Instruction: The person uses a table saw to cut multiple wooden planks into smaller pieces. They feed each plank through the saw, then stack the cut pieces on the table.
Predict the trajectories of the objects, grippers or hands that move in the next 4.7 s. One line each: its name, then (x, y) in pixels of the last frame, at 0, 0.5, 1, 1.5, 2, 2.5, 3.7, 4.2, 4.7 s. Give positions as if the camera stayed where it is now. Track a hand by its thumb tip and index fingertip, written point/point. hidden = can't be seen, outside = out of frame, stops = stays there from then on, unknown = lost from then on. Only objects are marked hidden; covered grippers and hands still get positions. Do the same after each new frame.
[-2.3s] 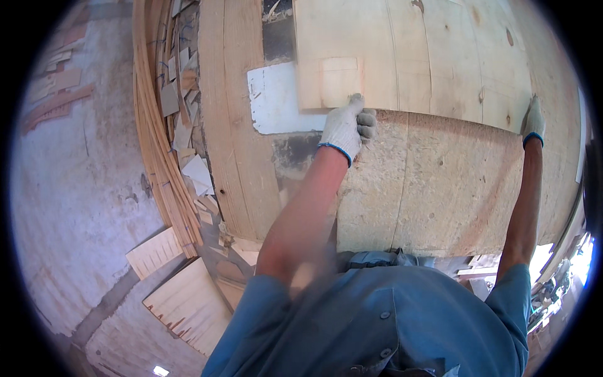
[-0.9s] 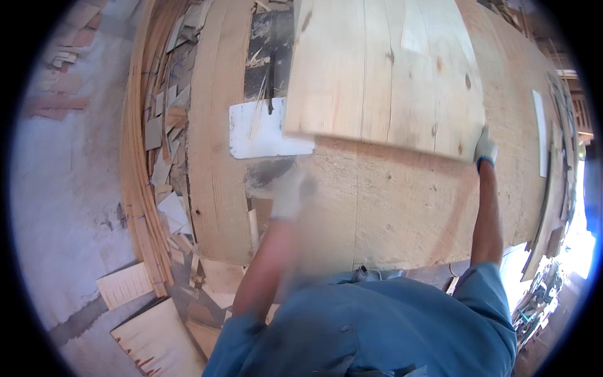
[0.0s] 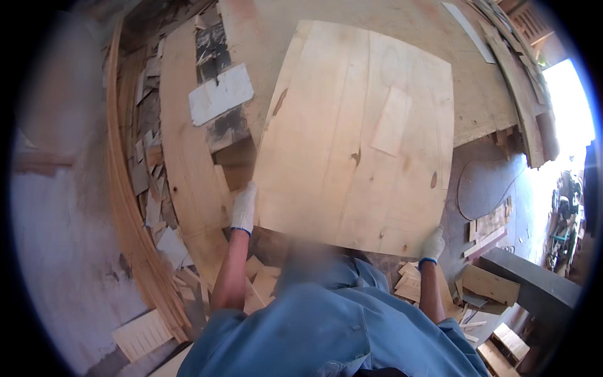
pale patched plywood sheet: (356, 134) (322, 179) (271, 193) (272, 194) (280, 189) (274, 184) (280, 172) (279, 173) (284, 168)
left hand: (252, 183)/(258, 190) (244, 275)/(250, 271) (226, 284)/(232, 278) (230, 289)/(236, 283) (233, 282)/(242, 282) (224, 275)/(232, 278) (231, 270)/(240, 269) (229, 269)/(238, 272) (235, 268)/(246, 270)
right hand: (436, 228)/(432, 234) (432, 237)/(418, 245) (397, 224)/(393, 232) (398, 228)/(394, 237) (403, 223)/(401, 233) (400, 225)/(395, 236) (410, 204)/(406, 218) (405, 207)/(402, 220) (413, 197)/(409, 210)

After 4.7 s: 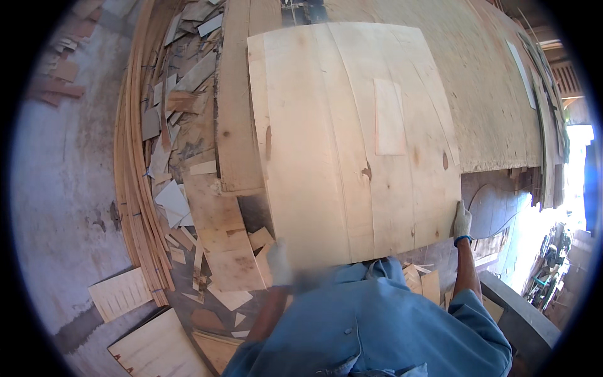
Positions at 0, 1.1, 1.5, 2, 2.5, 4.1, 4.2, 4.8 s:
pale patched plywood sheet: (358, 141) (352, 125) (358, 139) (355, 112) (352, 111) (355, 112) (354, 110) (351, 99)
left hand: (282, 239)/(290, 243) (266, 216)/(273, 215) (280, 237)/(286, 238) (269, 202)/(276, 201) (291, 235)/(302, 227) (303, 231)/(307, 222) (301, 227)/(304, 219) (307, 218)/(308, 205)
right hand: (461, 200)/(451, 211) (456, 189)/(448, 203) (461, 200)/(453, 211) (458, 174)/(450, 184) (443, 208)/(428, 203) (439, 202)/(430, 196) (439, 201)/(429, 195) (437, 191)/(427, 186)

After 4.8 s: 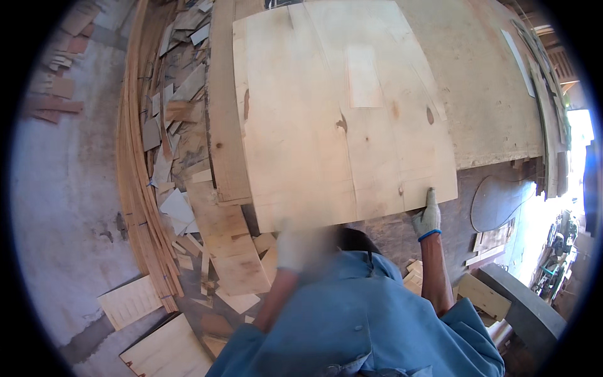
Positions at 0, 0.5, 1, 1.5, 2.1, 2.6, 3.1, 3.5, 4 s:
pale patched plywood sheet: (340, 102) (343, 115) (340, 91) (334, 92) (336, 86) (331, 69) (328, 55) (324, 49) (327, 43)
left hand: (302, 223)/(302, 210) (316, 232)/(320, 225) (313, 208)/(322, 198) (295, 215)/(301, 205) (268, 204)/(278, 203) (266, 185)/(276, 183) (263, 162)/(273, 160) (259, 155)/(268, 154) (277, 144)/(281, 139)
right hand: (433, 189)/(424, 184) (430, 197)/(421, 190) (428, 175)/(421, 170) (423, 178)/(415, 175) (422, 173)/(411, 171) (421, 152)/(414, 149) (417, 133)/(409, 132) (412, 127)/(404, 127) (416, 115)/(409, 115)

